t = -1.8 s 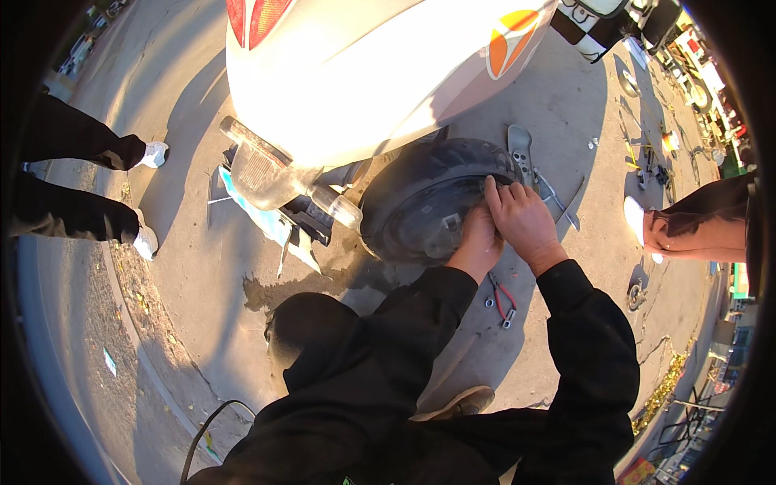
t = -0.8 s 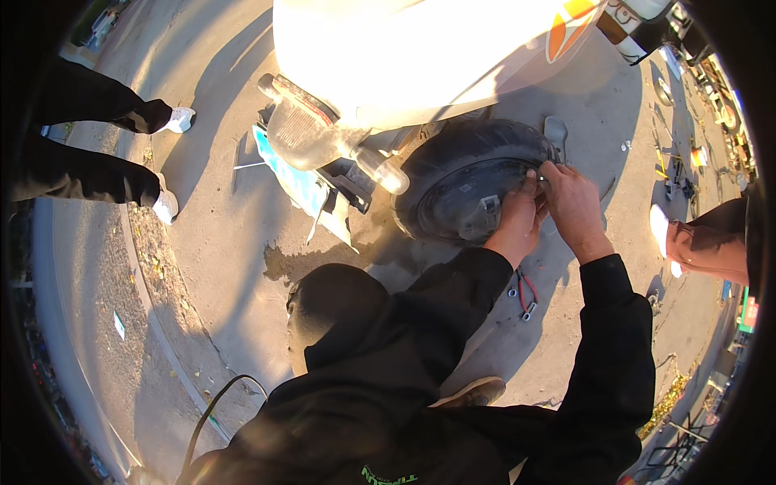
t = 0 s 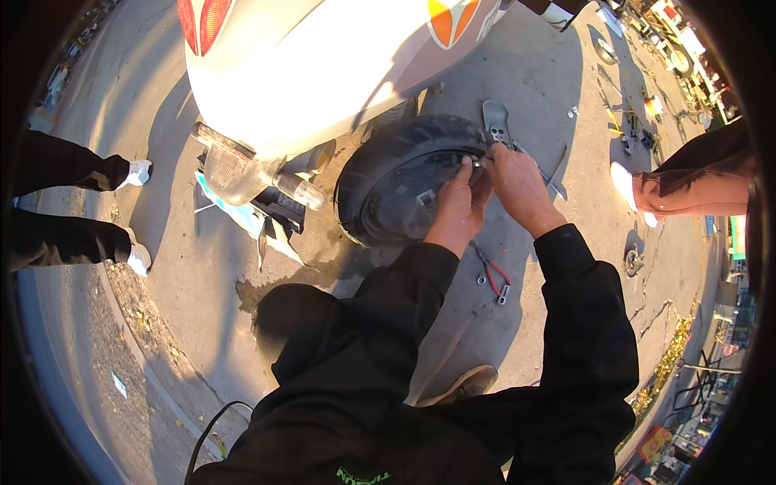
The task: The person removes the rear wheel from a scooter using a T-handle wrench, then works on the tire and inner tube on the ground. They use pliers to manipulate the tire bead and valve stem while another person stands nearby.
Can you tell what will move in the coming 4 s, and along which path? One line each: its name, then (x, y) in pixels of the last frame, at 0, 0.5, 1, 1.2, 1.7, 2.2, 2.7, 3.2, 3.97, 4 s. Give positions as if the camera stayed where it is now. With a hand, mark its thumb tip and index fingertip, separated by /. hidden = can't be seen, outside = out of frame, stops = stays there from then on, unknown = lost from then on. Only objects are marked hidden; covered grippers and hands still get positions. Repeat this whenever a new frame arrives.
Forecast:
black scooter wheel with tire: (410, 183) (410, 183) (410, 183) (410, 183) (410, 183) (410, 183) (410, 183) (414, 181) (455, 197) (457, 200)
small metal valve tool: (483, 161) (482, 161) (480, 163) (479, 160) (480, 163) (488, 248) (470, 308) (435, 242) hidden hidden
left hand: (462, 158)/(475, 159) (464, 159)/(476, 159) (462, 160)/(473, 160) (460, 160)/(474, 157) (457, 160)/(470, 158) (485, 232)/(484, 237) (476, 279)/(467, 275) (425, 191)/(392, 156) (458, 207)/(449, 166) (460, 209)/(453, 165)
right hand: (482, 157)/(494, 163) (480, 157)/(493, 167) (479, 160)/(491, 163) (485, 160)/(495, 167) (488, 170)/(493, 162) (489, 253)/(487, 250) (482, 300)/(482, 298) (447, 232)/(441, 229) (476, 195)/(476, 144) (481, 201)/(481, 148)

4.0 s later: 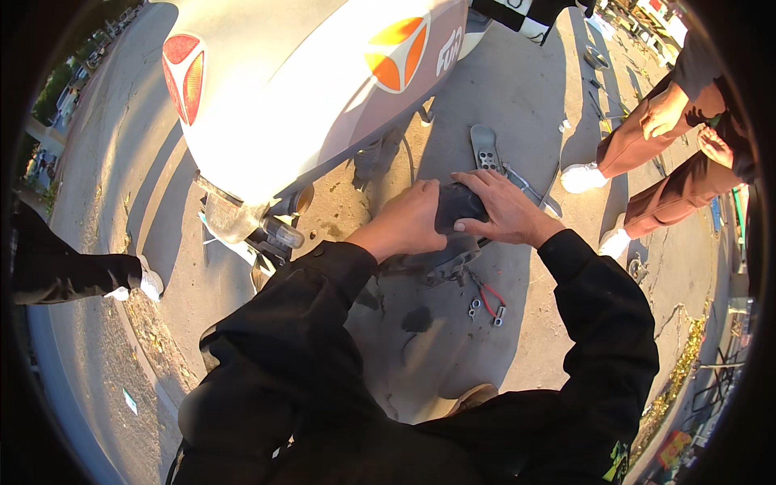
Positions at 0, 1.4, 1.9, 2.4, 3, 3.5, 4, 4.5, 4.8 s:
black scooter wheel with tire: (446, 227) (452, 230) (448, 242) (433, 245) (428, 240) (436, 223) (437, 217) (426, 206) (428, 207)
left hand: (441, 238)/(433, 196) (464, 240)/(479, 188) (462, 246)/(467, 196) (458, 250)/(471, 196) (443, 259)/(448, 201) (437, 244)/(437, 194) (441, 234)/(442, 184) (447, 209)/(424, 158) (437, 155)/(430, 162)
right hand: (457, 230)/(457, 178) (491, 235)/(503, 189) (490, 246)/(495, 197) unknown

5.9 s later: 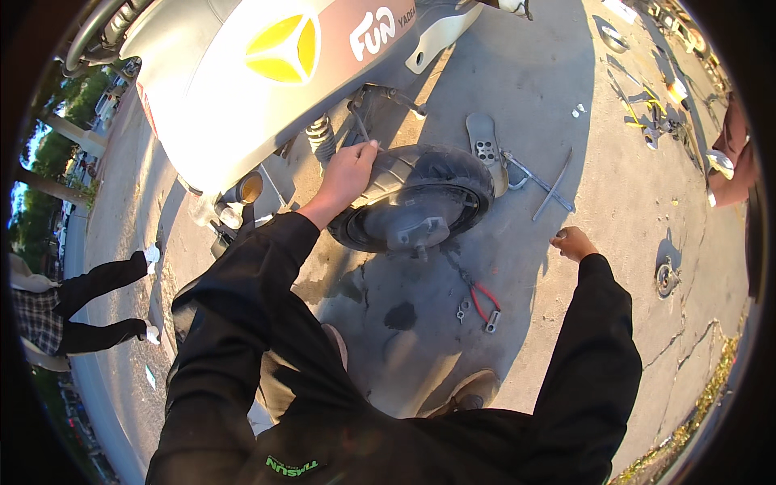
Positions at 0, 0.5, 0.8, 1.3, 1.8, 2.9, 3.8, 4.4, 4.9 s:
left hand: (373, 142)/(376, 156) (384, 147)/(385, 160) (381, 149)/(383, 160) (372, 151)/(376, 168) (373, 144)/(385, 157) (371, 128)/(382, 146) (361, 124)/(366, 133) stops

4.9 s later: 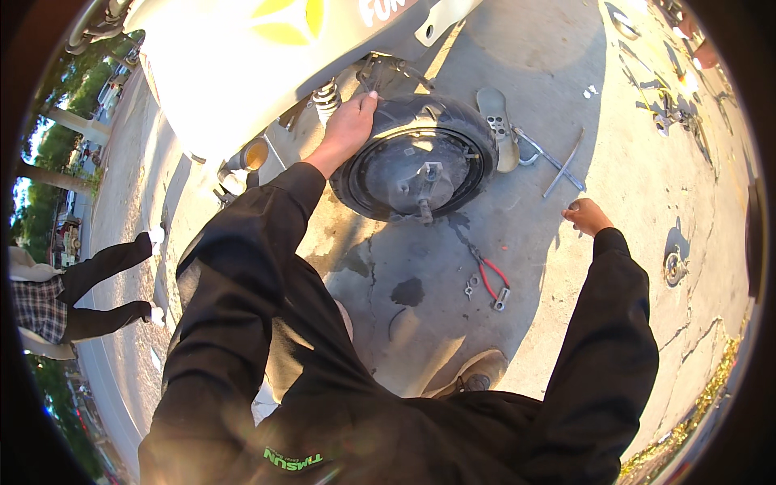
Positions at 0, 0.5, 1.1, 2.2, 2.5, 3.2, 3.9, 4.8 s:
left hand: (373, 92)/(378, 103) (389, 108)/(380, 120) (380, 105)/(376, 121) (388, 105)/(382, 127) (390, 105)/(385, 123) (376, 111)/(377, 128) stops
right hand: (562, 212)/(570, 213) (545, 211)/(556, 211) (541, 212)/(550, 211) (545, 218)/(554, 217) (552, 218)/(561, 217) (559, 224)/(567, 223) (567, 207)/(569, 204) (522, 271)/(528, 265)

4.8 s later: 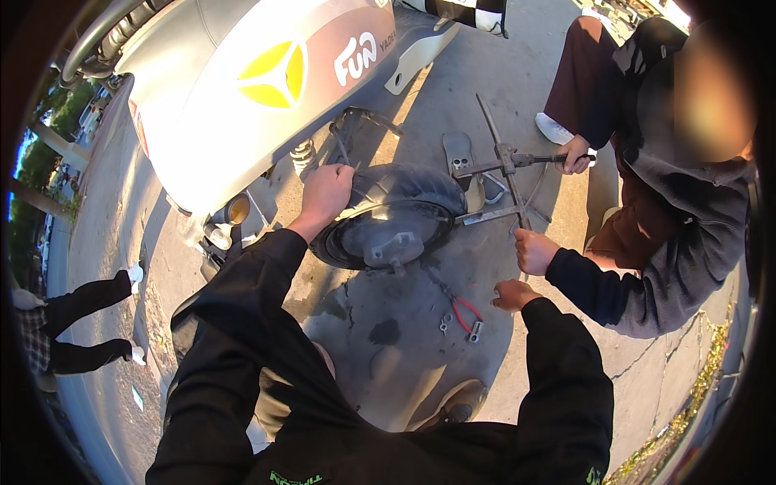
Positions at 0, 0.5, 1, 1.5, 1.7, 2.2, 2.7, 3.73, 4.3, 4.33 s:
left hand: (347, 167)/(346, 180) (350, 171)/(351, 184) (350, 171)/(352, 183) (353, 169)/(353, 182) (352, 170)/(353, 185) (371, 169)/(365, 187) (375, 160)/(362, 193) (372, 162)/(363, 194) (373, 168)/(366, 189) (374, 169)/(366, 189)
right hand: (494, 303)/(499, 296) (436, 321)/(441, 312) (362, 311)/(361, 296) (384, 244)/(380, 206) (380, 252)/(373, 211) (367, 289)/(368, 282) (390, 229)/(397, 226) (365, 255)/(351, 228) (383, 200)/(389, 182) (385, 200)/(390, 184)

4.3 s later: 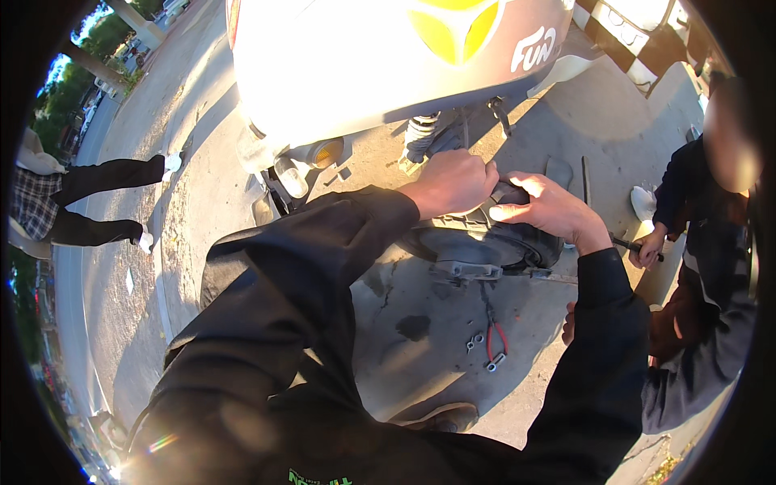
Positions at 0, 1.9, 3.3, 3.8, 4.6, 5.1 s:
left hand: (488, 168)/(469, 183) (506, 167)/(474, 182) (479, 157)/(466, 167) (483, 157)/(468, 167) (492, 172)/(484, 171) (492, 169)/(479, 174)
right hand: (496, 213)/(501, 195) (383, 305)/(397, 305) (470, 197)/(484, 168) (475, 192)/(488, 167) (473, 214)/(497, 167) (470, 212)/(494, 171)

